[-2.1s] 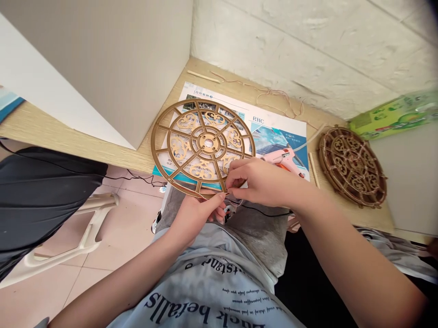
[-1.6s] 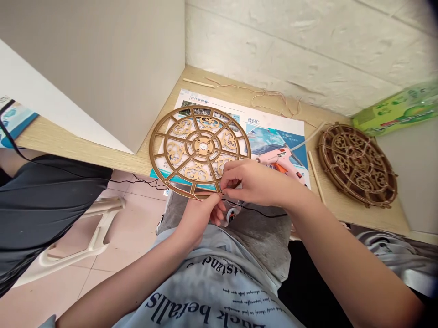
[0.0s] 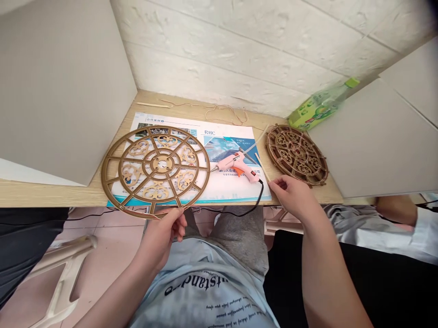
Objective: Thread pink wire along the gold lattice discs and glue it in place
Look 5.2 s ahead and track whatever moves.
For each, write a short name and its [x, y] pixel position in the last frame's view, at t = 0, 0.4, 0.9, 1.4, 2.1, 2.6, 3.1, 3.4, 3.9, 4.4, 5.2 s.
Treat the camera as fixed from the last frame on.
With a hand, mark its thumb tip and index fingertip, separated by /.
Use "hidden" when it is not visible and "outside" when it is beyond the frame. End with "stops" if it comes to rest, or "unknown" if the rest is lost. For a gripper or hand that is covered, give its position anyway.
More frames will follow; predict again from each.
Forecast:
long wooden stick: [266, 178] [296, 204] [261, 196] [208, 196] [199, 215] [230, 173] [223, 173] [228, 185] [230, 186] [235, 179] [224, 180]
right hand: [269, 184]/[273, 189] [294, 197]/[290, 193] [276, 173]/[267, 196] [214, 186]/[207, 177] [223, 201]/[205, 189] [205, 185]/[196, 192] [187, 201]/[188, 206] [188, 204]/[187, 210] [190, 206]/[188, 215] [200, 196]/[193, 200] [188, 203]/[187, 217]

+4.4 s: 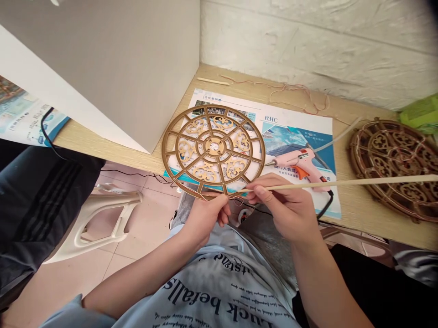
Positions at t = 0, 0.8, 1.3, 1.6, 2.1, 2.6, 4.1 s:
long wooden stick: [339, 184] [314, 181] [320, 197] [332, 173] [310, 181] [331, 216] [259, 141]
left hand: [230, 198]/[228, 212] [231, 197]/[228, 213] [232, 198]/[228, 213] [231, 198]/[228, 213] [231, 195]/[229, 212] [221, 197]/[221, 211] [218, 190]/[220, 207]
right hand: [255, 190]/[247, 192] [241, 193]/[236, 207] [239, 197]/[234, 208] [259, 184]/[256, 182] [244, 193]/[238, 196] [248, 204]/[235, 202] [266, 166]/[260, 162]

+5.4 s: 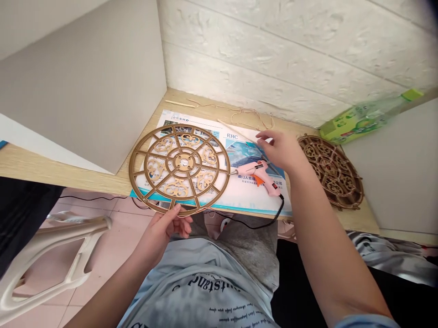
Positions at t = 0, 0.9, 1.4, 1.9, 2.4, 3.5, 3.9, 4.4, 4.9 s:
gold lattice disc with loose pink wire: [182, 165] [173, 174] [189, 166] [202, 152] [213, 139] [234, 138] stops
gold lattice disc with threaded wire and tabs: hidden hidden outside outside outside outside [337, 153] [330, 146] [308, 149]
left hand: [184, 204]/[189, 218] [148, 210]/[160, 216] [153, 195]/[159, 202] unknown
right hand: [260, 142]/[255, 140] [258, 177]/[264, 180] [267, 176]/[264, 172] unknown

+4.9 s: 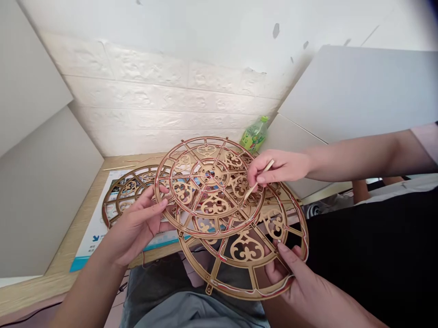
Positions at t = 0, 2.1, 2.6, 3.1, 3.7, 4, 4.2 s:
pink hot glue gun: hidden hidden hidden hidden [212, 218] [217, 210] [222, 207]
gold lattice disc with threaded wire and tabs: [209, 179] [199, 187] [154, 169] [156, 164] [148, 171] [148, 188] [148, 198]
left hand: [171, 201]/[168, 193] [155, 212]/[153, 194] [115, 193]/[115, 180] [121, 182]/[123, 173] [110, 190]/[112, 180] [107, 202]/[108, 192] [105, 207]/[108, 198]
right hand: [305, 259]/[290, 308] [284, 262]/[293, 246] unknown

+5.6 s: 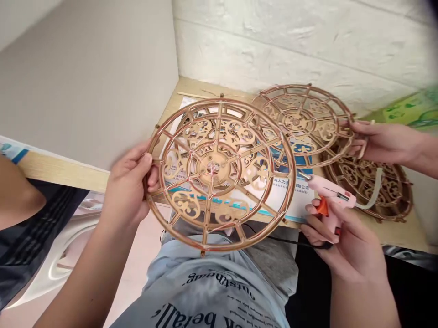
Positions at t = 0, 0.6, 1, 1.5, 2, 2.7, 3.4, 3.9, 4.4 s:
pink hot glue gun: [332, 199] [353, 204] [322, 193] [289, 187] [284, 188] [286, 189] [288, 189] stops
gold lattice disc with threaded wire and tabs: [218, 168] [227, 161] [254, 137] [248, 138] stops
left hand: [158, 156]/[161, 140] [173, 146]/[174, 131] [206, 114]/[214, 102] [203, 118]/[214, 108] [204, 118]/[218, 110] stops
right hand: [324, 198]/[315, 204] [341, 206]/[323, 215] [313, 201]/[293, 212] [283, 196]/[283, 221] [280, 197]/[274, 214] [278, 199]/[283, 227] [278, 202]/[280, 228] stops

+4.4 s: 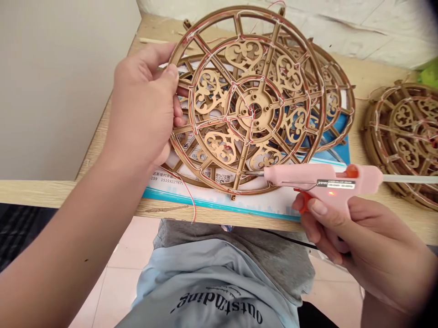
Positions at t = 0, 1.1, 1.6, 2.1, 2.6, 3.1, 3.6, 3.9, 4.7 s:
pink hot glue gun: [327, 184] hidden hidden outside [329, 182] [335, 199] stops
gold lattice disc with threaded wire and tabs: [252, 108] [252, 109] [253, 109] [248, 90] [240, 63] [262, 106] [287, 122] [305, 127] [280, 102]
left hand: [177, 70]/[196, 51] [176, 72]/[197, 51] [176, 72]/[195, 50] [165, 66]/[178, 33] [151, 68]/[158, 30] [154, 92]/[153, 52] [141, 105]/[142, 57] [138, 105]/[136, 47] [114, 112]/[99, 42]

